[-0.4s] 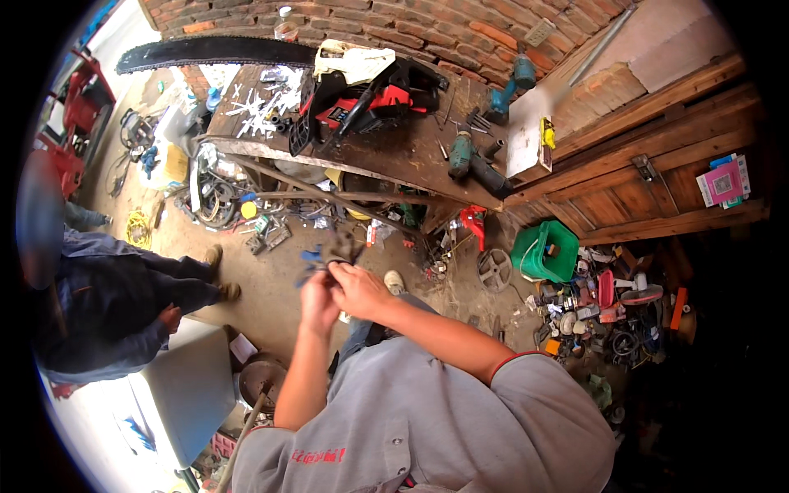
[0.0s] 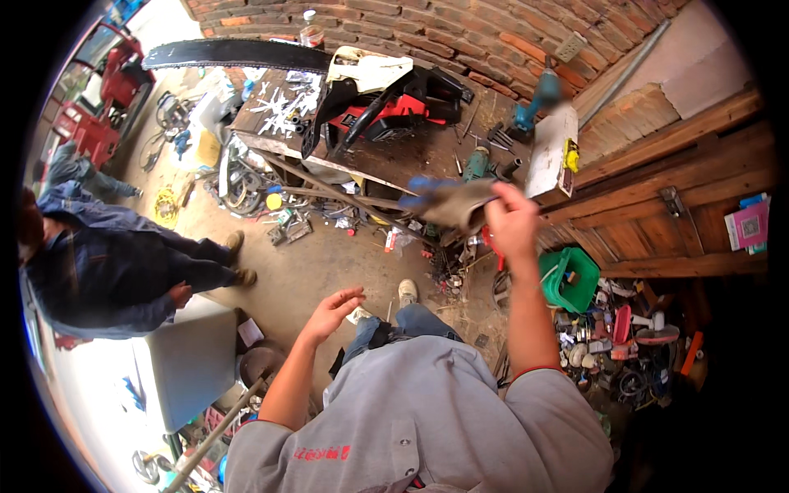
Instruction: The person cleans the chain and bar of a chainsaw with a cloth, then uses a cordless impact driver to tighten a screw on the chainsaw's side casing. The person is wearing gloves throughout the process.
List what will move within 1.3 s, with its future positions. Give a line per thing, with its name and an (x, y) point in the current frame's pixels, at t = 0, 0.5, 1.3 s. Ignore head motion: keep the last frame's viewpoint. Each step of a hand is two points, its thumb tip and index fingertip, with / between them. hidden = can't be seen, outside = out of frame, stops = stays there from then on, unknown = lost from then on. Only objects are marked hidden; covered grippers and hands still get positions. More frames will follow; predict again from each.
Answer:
pair of grey and blue work gloves: (449, 203) (494, 174) (494, 174)
left hand: (357, 302)/(361, 291) (383, 354)/(384, 344) (287, 348)/(284, 346)
right hand: (491, 201)/(488, 187) (458, 211)/(456, 213) (615, 373)/(636, 343)

